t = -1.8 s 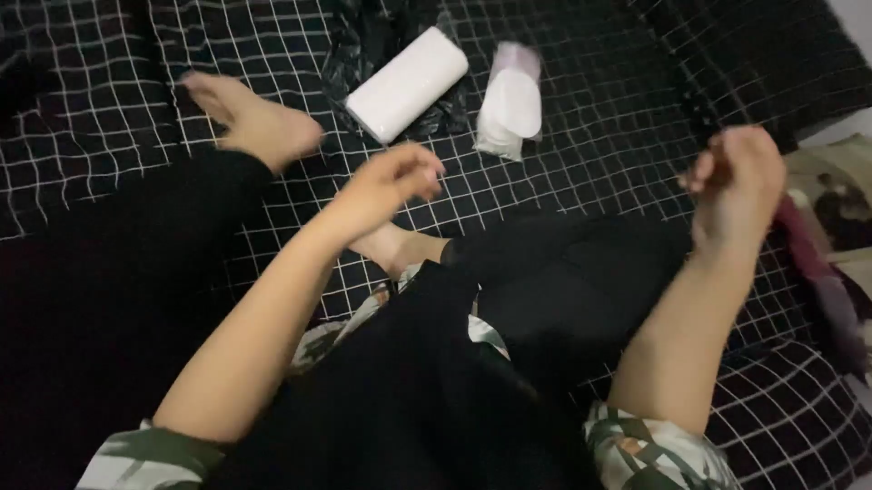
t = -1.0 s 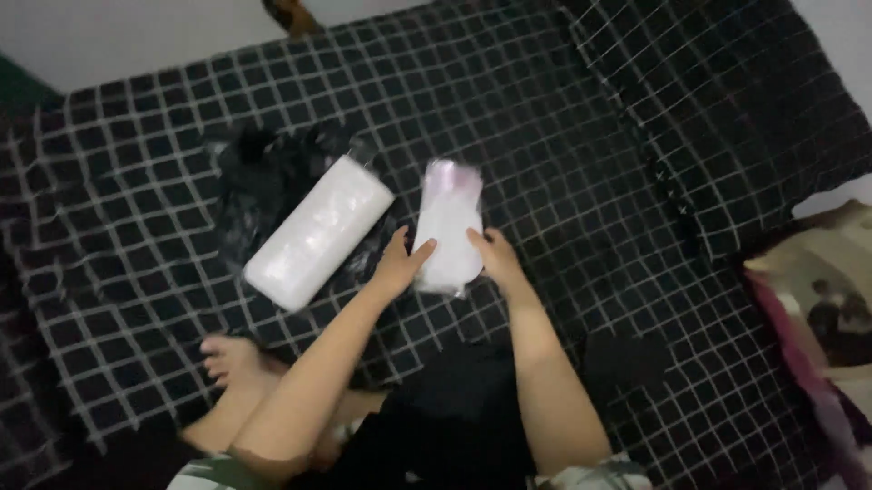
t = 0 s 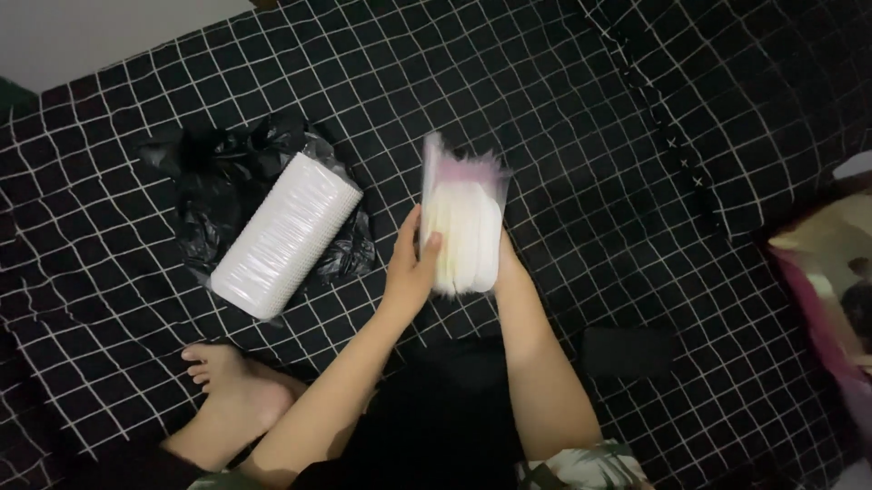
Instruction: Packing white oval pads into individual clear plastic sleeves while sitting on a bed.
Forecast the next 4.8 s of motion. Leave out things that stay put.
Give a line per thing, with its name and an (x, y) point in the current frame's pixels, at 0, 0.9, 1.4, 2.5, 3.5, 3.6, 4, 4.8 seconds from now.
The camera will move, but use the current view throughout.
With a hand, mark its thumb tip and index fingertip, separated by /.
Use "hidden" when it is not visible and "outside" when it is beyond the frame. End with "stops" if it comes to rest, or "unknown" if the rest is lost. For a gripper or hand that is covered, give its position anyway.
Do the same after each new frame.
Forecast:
stack of white pads packed in clear sleeves: (463, 222) (464, 223) (472, 227) (432, 236) (479, 173) (468, 152) (455, 152) (454, 154)
stack of empty clear sleeves with pink strips: hidden hidden hidden hidden (398, 252) (397, 264) (396, 284) (353, 340)
small stack of white oval pads: hidden hidden hidden hidden (399, 269) (398, 279) (396, 301) (357, 343)
left hand: (438, 230)/(416, 205) (429, 228)/(432, 218) (426, 233)/(440, 225) (467, 240)/(429, 226) (380, 281)/(381, 262) (379, 290)/(377, 270) (384, 293)/(376, 287) (347, 323)/(352, 311)
right hand: (480, 193)/(460, 205) (484, 200)/(464, 206) (488, 202)/(469, 206) (447, 220)/(471, 200) (483, 193)/(494, 170) (468, 177)/(483, 142) (477, 176)/(484, 144) (384, 352)/(394, 335)

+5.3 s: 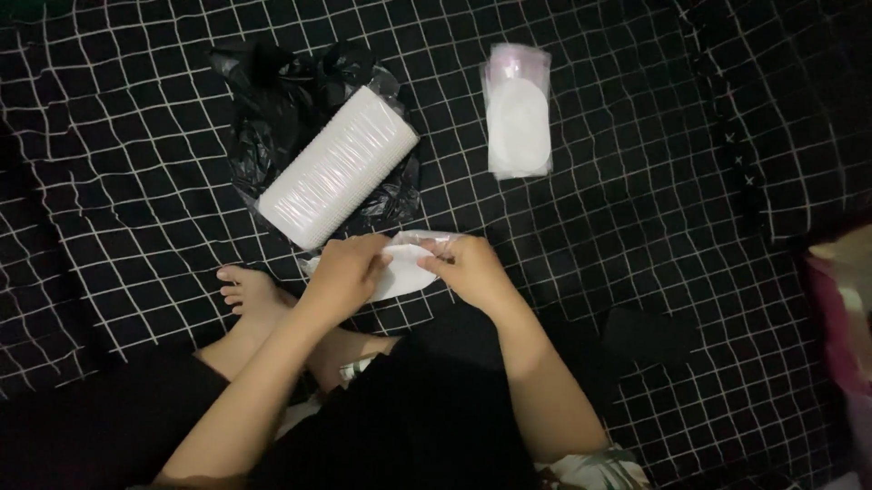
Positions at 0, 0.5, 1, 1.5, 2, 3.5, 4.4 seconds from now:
stack of empty clear sleeves with pink strips: (390, 267) (411, 272) (407, 274) (424, 225) stops
small stack of white oval pads: (398, 271) (413, 271) (454, 252) (636, 168) (628, 162) (315, 208) (311, 203)
large plastic-wrapped pack of white pads: (338, 167) (338, 167) (338, 167) (338, 167) (337, 140) (162, 166) (162, 166)
left hand: (388, 258)/(391, 247) (376, 285)/(381, 265) (362, 278)/(373, 258) (421, 254)/(400, 239) (346, 201)/(338, 135) (304, 211)/(279, 194) (297, 218)/(282, 204)
right hand: (419, 259)/(421, 250) (448, 251)/(450, 237) (477, 239)/(486, 229) (619, 193)/(648, 173) (612, 193)/(637, 169) (632, 325)/(636, 319) (693, 352)/(674, 331)

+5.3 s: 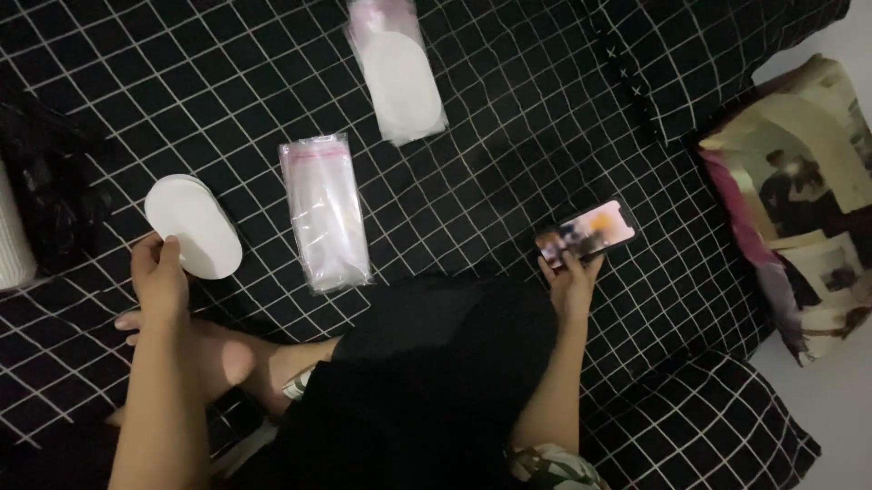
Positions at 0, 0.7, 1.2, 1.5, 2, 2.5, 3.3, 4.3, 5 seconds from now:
right hand: (564, 254)/(592, 234) (552, 252)/(584, 231) (551, 252)/(585, 231) (552, 251)/(592, 233) (562, 244)/(587, 231) (575, 237)/(586, 230) (571, 231)/(578, 225) (587, 232)/(579, 233) (572, 248)/(573, 236)

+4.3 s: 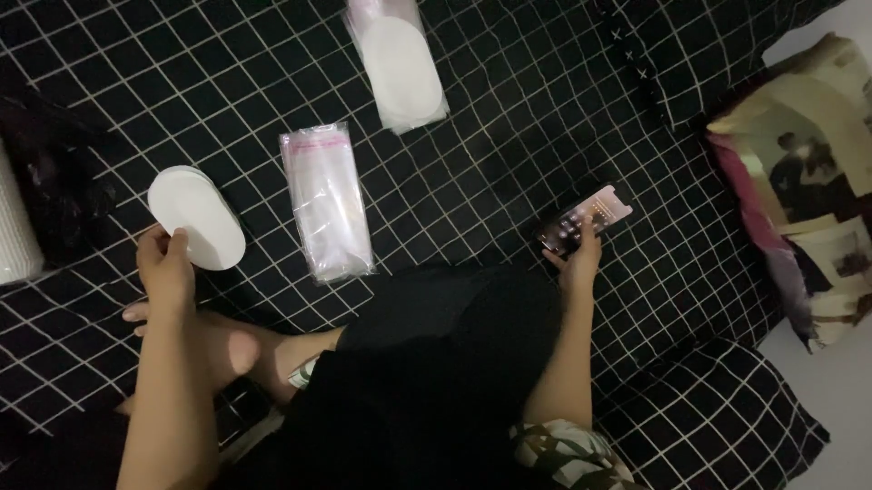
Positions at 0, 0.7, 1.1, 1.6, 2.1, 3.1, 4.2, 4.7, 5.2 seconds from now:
black smartphone: (585, 222) (581, 214) (580, 214) (581, 214) (539, 202) stops
left hand: (176, 230)/(171, 225) (176, 231)/(171, 225) (175, 232)/(171, 225) (169, 230)/(168, 225) (161, 229)/(167, 223) (164, 225)/(170, 226) (163, 224)/(173, 225) (166, 224)/(175, 224) (199, 239)/(164, 219)
right hand: (591, 219)/(583, 220) (576, 236)/(577, 223) (582, 230)/(576, 224) (591, 220)/(581, 218) (557, 200)/(542, 204) (519, 171)/(561, 139) (518, 172)/(564, 133) (520, 172)/(562, 138) (517, 173)/(559, 159)

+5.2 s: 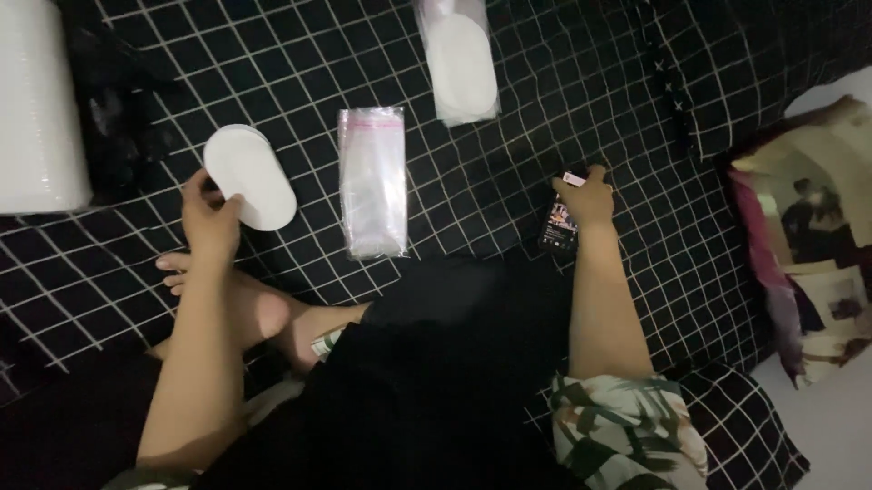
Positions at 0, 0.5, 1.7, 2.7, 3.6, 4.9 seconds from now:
small stack of white oval pads: (249, 177) (280, 189) stops
single clear plastic sleeve: hidden hidden (357, 197) (361, 193) (354, 161) (353, 159)
left hand: (236, 198)/(206, 173) (249, 203)/(234, 175) (352, 154)/(354, 144) (348, 139)/(348, 120) (332, 108)/(341, 75) (357, 141)/(360, 141)
right hand: (548, 180)/(588, 172) (390, 200)/(413, 170) (451, 145)/(436, 124) (436, 151)/(432, 130) (422, 153)/(418, 134) (373, 149)/(389, 114)

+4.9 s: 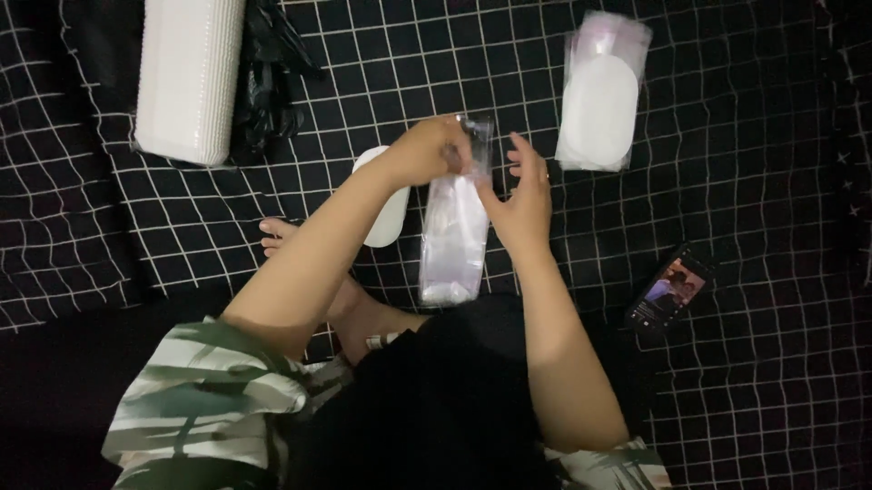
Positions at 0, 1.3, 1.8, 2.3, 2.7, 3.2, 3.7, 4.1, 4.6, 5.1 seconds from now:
single clear plastic sleeve: (458, 184) (460, 206) (263, 238) (237, 263) (219, 260) (222, 255) (256, 249) (255, 246) (263, 250) (262, 249)
left hand: (466, 168)/(470, 168) (460, 183)/(466, 182) (258, 201)/(256, 196) (223, 230)/(219, 230) (209, 227)/(209, 229) (210, 228)/(211, 229) (245, 222)/(244, 225) stops
right hand: (481, 182)/(508, 151) (495, 190)/(497, 189) (461, 219)/(462, 207) (355, 236)/(361, 209) (362, 232)/(368, 205) (372, 226)/(375, 210) (366, 232)/(377, 208) (374, 223)/(378, 207) (357, 178)/(386, 188) (386, 187)/(388, 187)

